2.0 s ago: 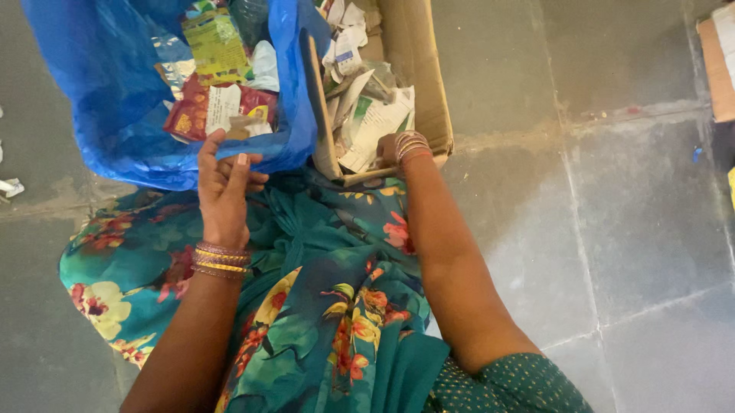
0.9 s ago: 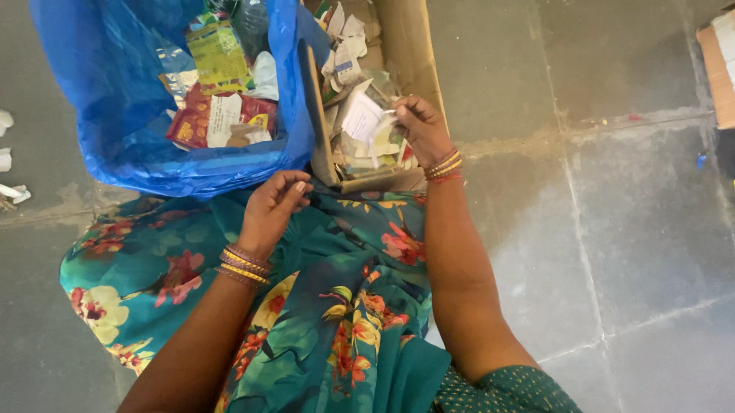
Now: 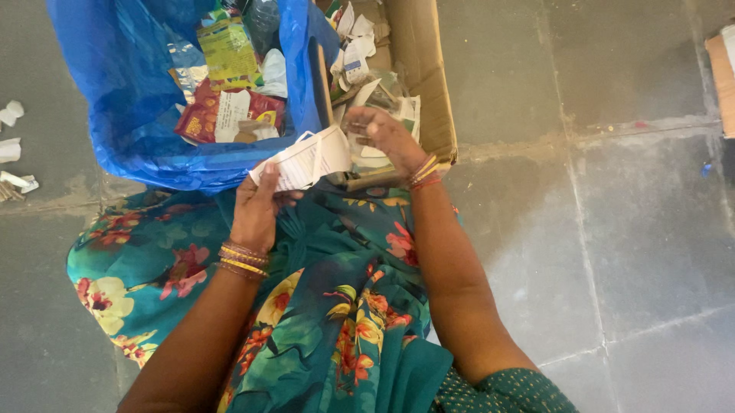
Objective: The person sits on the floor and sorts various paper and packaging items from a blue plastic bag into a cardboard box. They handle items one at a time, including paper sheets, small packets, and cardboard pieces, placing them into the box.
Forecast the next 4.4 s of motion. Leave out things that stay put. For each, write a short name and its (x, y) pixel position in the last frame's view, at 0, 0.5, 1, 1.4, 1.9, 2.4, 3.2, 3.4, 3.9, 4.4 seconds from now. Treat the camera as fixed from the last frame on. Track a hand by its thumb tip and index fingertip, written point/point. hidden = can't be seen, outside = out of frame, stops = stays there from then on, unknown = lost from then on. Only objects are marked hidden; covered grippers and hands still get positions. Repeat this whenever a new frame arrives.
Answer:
long torn printed paper strip: (302, 162) (302, 168) (298, 160) (303, 156) (298, 132) (161, 94) (189, 103) stops
lined paper piece with handwriting: hidden hidden hidden hidden hidden (358, 102) (365, 112) (369, 113) (348, 146) (322, 166)
left hand: (270, 166)/(287, 159) (265, 164)/(282, 158) (236, 161)/(245, 154) (244, 165)/(244, 143) (220, 160)/(225, 151) (160, 159)/(139, 145) (216, 164)/(221, 156) (223, 166)/(228, 157) (299, 192)/(286, 156) (308, 194)/(311, 182)
right hand: (369, 126)/(353, 112) (355, 143)/(341, 138) (365, 137)/(367, 131) (377, 121)/(379, 115) (387, 110)/(388, 106) (407, 101)/(406, 100) (367, 118)/(374, 117) (382, 115)/(392, 99) (372, 140)/(367, 126) (352, 158)/(343, 149)

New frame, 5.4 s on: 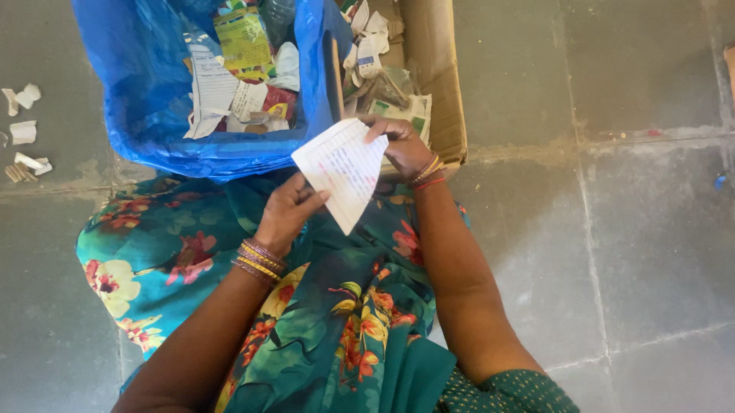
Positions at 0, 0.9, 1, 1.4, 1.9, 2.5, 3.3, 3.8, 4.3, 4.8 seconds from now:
lined paper piece with handwriting: (342, 170) (279, 134) (253, 118) (225, 62) stops
bubble wrap piece: hidden hidden hidden hidden hidden (373, 103) (334, 151) (340, 161) (352, 164) (351, 161)
small white paper strip: hidden hidden hidden hidden hidden hidden hidden (386, 179) (410, 179) (415, 176)
left hand: (326, 193)/(328, 175) (268, 166)/(265, 146) (252, 159)/(240, 132) (258, 161)/(245, 138) (264, 166)/(263, 149) (273, 169)/(275, 157) (327, 168)/(330, 154) (336, 178)/(338, 162) (330, 173)/(332, 178) (319, 172)/(328, 173)
right hand: (367, 147)/(366, 140) (398, 121)/(383, 105) (405, 112)/(399, 102) (405, 145)/(409, 131) (386, 149)/(393, 131) (393, 123)/(397, 104) (377, 153)/(368, 133) (384, 148)/(375, 134) (374, 150)/(379, 156) (385, 146)/(390, 152)

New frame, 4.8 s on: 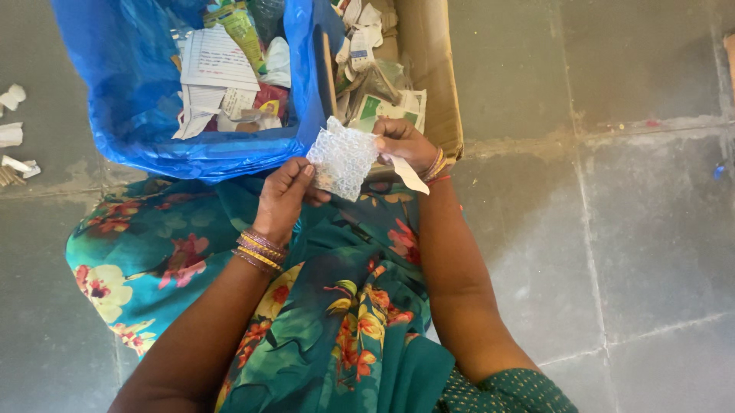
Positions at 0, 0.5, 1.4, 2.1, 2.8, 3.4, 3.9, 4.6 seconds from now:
bubble wrap piece: (342, 158) (225, 94) (228, 109) stops
small white paper strip: (408, 173) (358, 121) (334, 159) (267, 121) hidden hidden hidden hidden
yellow and white plastic packet: hidden (371, 145) (371, 145) (371, 145) (369, 143) (382, 105) (356, 157) (335, 166)
left hand: (310, 169)/(319, 170) (236, 136)/(219, 115) (314, 167)/(319, 162) (246, 144)/(245, 137) (254, 147)/(240, 128) (272, 154)/(270, 139) (310, 173)/(298, 140) (292, 171)/(297, 170)
right hand: (376, 142)/(382, 149) (378, 116)/(373, 109) (354, 149)/(355, 142) (418, 95)/(416, 94) (379, 158)/(384, 115) (393, 123)/(400, 92) (387, 150)/(375, 133) (368, 142)/(353, 128)

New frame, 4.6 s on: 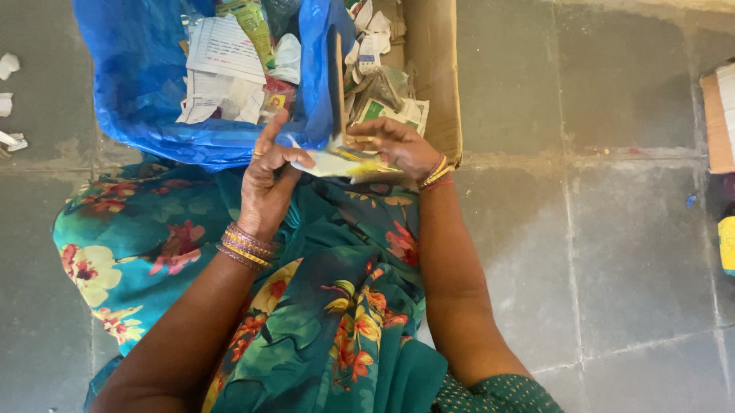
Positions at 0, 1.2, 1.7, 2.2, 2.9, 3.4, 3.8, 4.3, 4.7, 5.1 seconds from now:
yellow and white plastic packet: (342, 164) (339, 158) (337, 162) (230, 101) stops
small beige wrapper scrap: hidden hidden hidden hidden hidden (370, 113) (368, 111) (339, 152) (336, 169) (336, 167)
red and white scrap: hidden hidden hidden hidden hidden hidden (367, 129) (353, 170) (355, 184) (358, 179)
left hand: (300, 166)/(306, 165) (304, 164)/(301, 142) (295, 160)/(299, 151) (219, 138)/(207, 125) (245, 143)/(223, 120) (254, 145)/(246, 126) (266, 149)/(266, 135) (325, 175)/(320, 154) (327, 167)/(326, 163) (319, 170)/(320, 167)
right hand: (376, 144)/(361, 129) (380, 152)/(369, 122) (387, 136)/(383, 131) (399, 108)/(398, 103) (357, 173)/(344, 155) (367, 132)/(372, 127) (375, 120)/(371, 119) (352, 161)/(349, 158) (351, 176)/(351, 177) (357, 166)/(354, 167)

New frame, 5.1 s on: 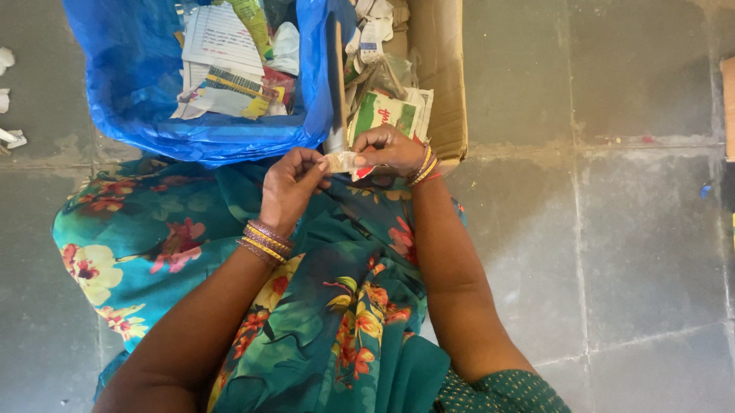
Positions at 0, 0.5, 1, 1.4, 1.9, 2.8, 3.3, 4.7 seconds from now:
small beige wrapper scrap: (339, 162) (336, 158) (283, 100) stops
red and white scrap: (362, 173) (359, 166) (349, 146) (344, 160) (336, 152) (270, 89) stops
left hand: (322, 164)/(323, 161) (311, 161)/(315, 155) (309, 154)/(302, 132) (331, 168)/(330, 161) (318, 162)/(319, 155) (254, 137)/(225, 108) (267, 143)/(258, 124) (329, 174)/(329, 173)
right hand: (360, 161)/(358, 161) (355, 154)/(347, 149) (355, 142)/(346, 135) (356, 155)/(343, 148) (366, 142)/(348, 132) (361, 132)/(347, 101) (368, 117)/(363, 98) (345, 159)/(342, 149)

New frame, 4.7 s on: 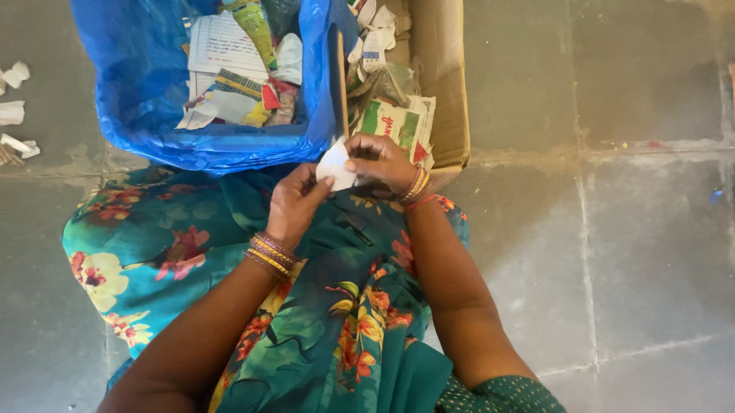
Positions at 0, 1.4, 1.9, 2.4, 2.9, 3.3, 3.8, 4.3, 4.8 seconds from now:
small white paper scrap: (335, 166) (336, 169) (342, 182) (308, 148) (263, 75) stops
brownish translucent wrapper: (392, 86) (392, 86) (392, 86) (392, 86) (399, 86) (404, 91) (353, 159) (331, 165) (331, 163)
left hand: (331, 180)/(331, 178) (309, 167)/(322, 165) (317, 175)/(327, 178) (275, 150)/(285, 148) (247, 138)/(221, 106) (252, 145)/(235, 120) (319, 166)/(304, 134) (316, 173)/(306, 142) (314, 172)/(304, 140)
right hand: (347, 165)/(344, 155) (349, 173)/(332, 145) (345, 171)/(338, 167) (387, 123)/(380, 114) (398, 117)/(400, 93) (410, 96)/(414, 89) (366, 162)/(355, 140) (361, 156)/(349, 133) (359, 158)/(349, 131)

